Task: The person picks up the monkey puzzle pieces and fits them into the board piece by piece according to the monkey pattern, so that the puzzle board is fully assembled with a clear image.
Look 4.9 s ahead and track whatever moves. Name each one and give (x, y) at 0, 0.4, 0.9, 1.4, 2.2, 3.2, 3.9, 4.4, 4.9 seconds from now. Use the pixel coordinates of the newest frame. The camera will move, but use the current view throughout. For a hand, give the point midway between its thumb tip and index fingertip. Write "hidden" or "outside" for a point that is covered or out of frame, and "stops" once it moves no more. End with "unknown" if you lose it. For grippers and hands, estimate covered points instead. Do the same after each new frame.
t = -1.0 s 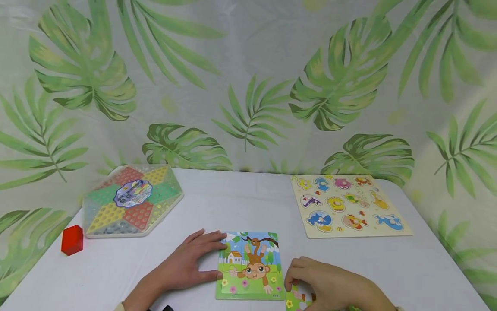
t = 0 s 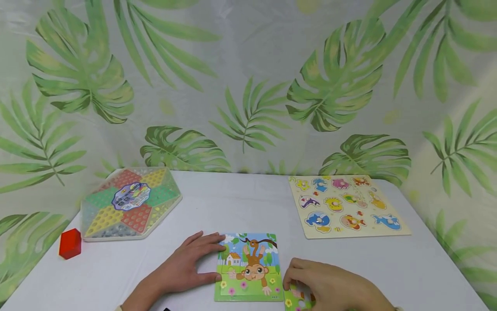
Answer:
green puzzle piece with yellow and pink flowers: (295, 300) (294, 297) (293, 292) (290, 286) (271, 270) (245, 274) (234, 285) (229, 285) (229, 285)
right hand: (293, 304) (294, 298) (295, 292) (291, 286) (272, 268) (248, 272) (238, 283) (233, 282) (233, 281)

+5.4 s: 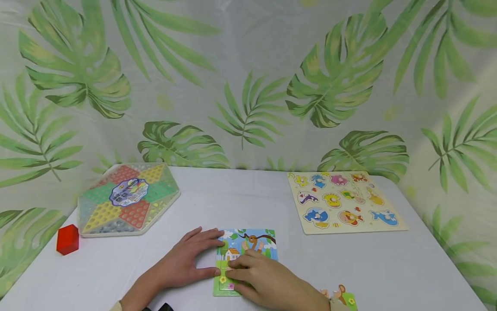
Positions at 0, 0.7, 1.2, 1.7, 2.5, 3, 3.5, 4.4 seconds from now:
right hand: (233, 277) (233, 277) (234, 276) (234, 276) (234, 277) (234, 277) (232, 279) (249, 274)

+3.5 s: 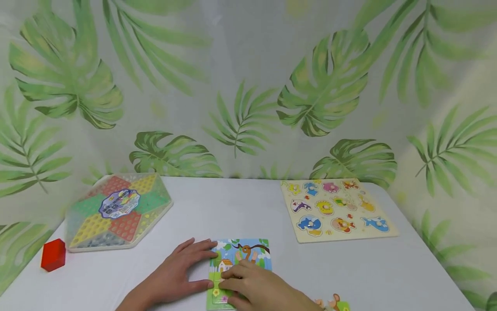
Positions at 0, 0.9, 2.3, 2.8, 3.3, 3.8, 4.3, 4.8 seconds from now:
right hand: (226, 290) (243, 284) (310, 291) (317, 305) (319, 304) (319, 307) (317, 310) (320, 303)

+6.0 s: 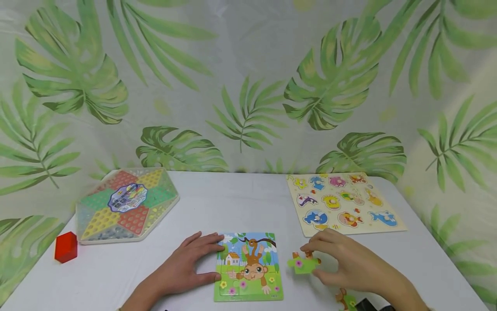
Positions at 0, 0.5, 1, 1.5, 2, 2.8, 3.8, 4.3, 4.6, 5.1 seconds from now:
green puzzle piece with pink flower and monkey chin: (304, 263) (284, 256) (272, 265) (265, 272) (256, 280) (250, 287) stops
right hand: (310, 260) (291, 253) (277, 259) (270, 269) (259, 279) (254, 284) (258, 281) (296, 273) (314, 272) (323, 278)

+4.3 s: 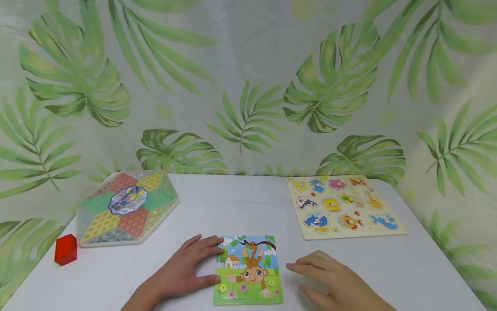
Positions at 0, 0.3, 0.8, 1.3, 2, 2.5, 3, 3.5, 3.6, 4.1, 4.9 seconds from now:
right hand: (295, 276) (314, 275) (323, 281) (332, 282) (342, 297) (344, 298) (340, 295) stops

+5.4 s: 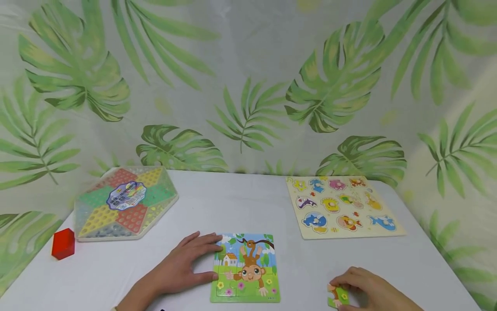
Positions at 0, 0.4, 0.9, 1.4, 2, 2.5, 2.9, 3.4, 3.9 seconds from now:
green puzzle piece with monkey arm and yellow flower: (338, 296) (337, 294) (336, 285) (333, 283) (320, 275) (317, 275) (315, 275) (305, 276) (294, 272)
right hand: (335, 293) (335, 291) (333, 283) (329, 281) (317, 275) (314, 274) (313, 275) (303, 276) (290, 271)

